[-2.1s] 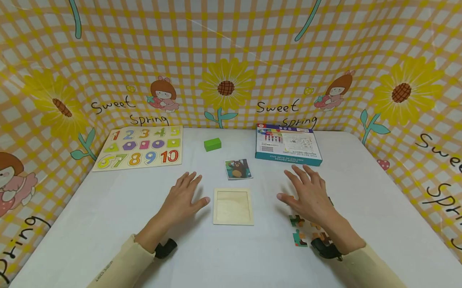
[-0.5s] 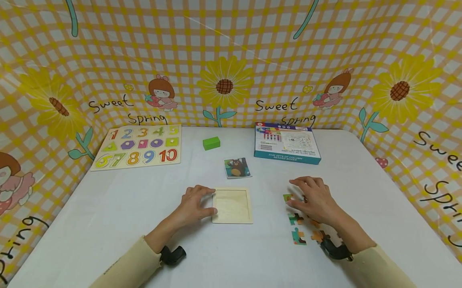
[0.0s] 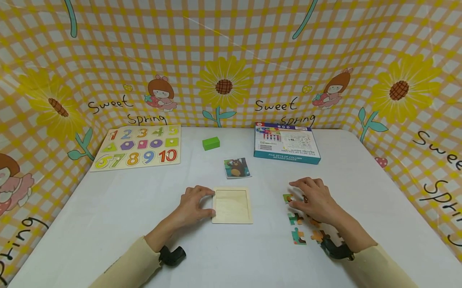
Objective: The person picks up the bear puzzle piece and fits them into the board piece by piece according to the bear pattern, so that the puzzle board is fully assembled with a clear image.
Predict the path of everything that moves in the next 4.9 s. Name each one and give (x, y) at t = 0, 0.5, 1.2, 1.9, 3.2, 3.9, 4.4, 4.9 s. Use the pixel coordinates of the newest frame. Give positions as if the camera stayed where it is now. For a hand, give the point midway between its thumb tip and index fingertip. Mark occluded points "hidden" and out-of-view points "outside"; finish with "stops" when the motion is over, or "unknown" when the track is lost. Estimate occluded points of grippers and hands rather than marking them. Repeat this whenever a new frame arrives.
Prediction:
light green corner puzzle piece: (288, 198) (288, 198) (288, 199) (289, 199) (265, 193) (235, 194) (225, 195) (222, 195)
right hand: (301, 193) (303, 196) (303, 198) (303, 198) (280, 193) (251, 194) (241, 195) (237, 195)

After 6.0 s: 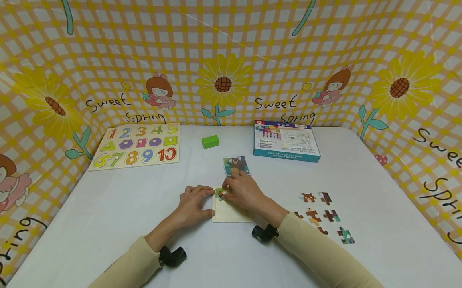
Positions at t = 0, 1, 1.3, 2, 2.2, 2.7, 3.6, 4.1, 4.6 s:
right hand: (235, 192) (266, 189) (290, 191) (319, 195) (320, 195) (322, 196) (321, 198) (321, 197) (315, 195)

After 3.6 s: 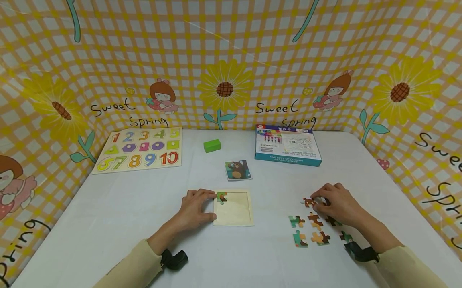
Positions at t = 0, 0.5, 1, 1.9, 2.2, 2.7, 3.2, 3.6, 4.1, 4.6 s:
brown bear-face puzzle piece: (309, 202) (309, 201) (303, 199) (252, 194) (241, 196) (234, 196) stops
right hand: (323, 202) (322, 201) (316, 198) (267, 196) (257, 196) (250, 195) (247, 196) stops

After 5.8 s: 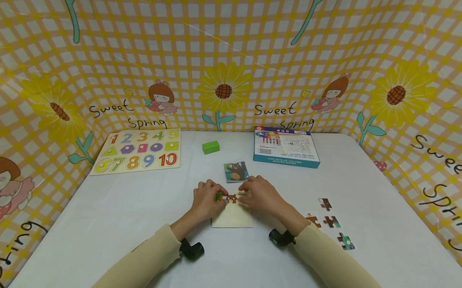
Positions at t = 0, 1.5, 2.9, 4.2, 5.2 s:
dark purple corner puzzle piece: (325, 203) (325, 203) (325, 202) (281, 195) (246, 197)
right hand: (252, 196) (337, 201) (338, 202) (295, 195) (261, 197)

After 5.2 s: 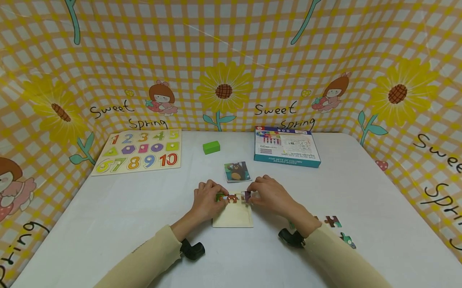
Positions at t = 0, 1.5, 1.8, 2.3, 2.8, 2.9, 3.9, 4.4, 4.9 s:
left hand: (240, 197) (244, 196) (249, 196) (249, 197) (249, 197) (249, 196) (229, 205) stops
right hand: (261, 196) (255, 199) (255, 199) (255, 199) (256, 199) (255, 199) (256, 198) (255, 198) (271, 197)

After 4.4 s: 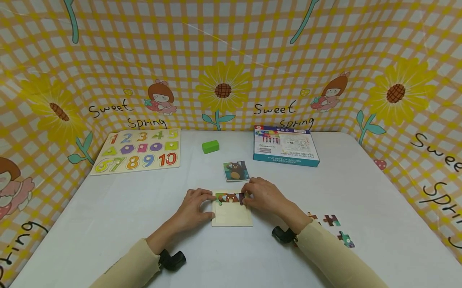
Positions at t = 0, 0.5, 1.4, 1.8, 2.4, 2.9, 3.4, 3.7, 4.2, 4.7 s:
teal and brown edge puzzle piece: hidden (293, 221) (293, 221) (293, 221) (293, 221) (293, 221) (290, 221) (278, 217) (242, 209) (223, 207)
right hand: (255, 197) (270, 196) (306, 217) (307, 219) (307, 221) (308, 220) (305, 218) (292, 215) (257, 207) (240, 205)

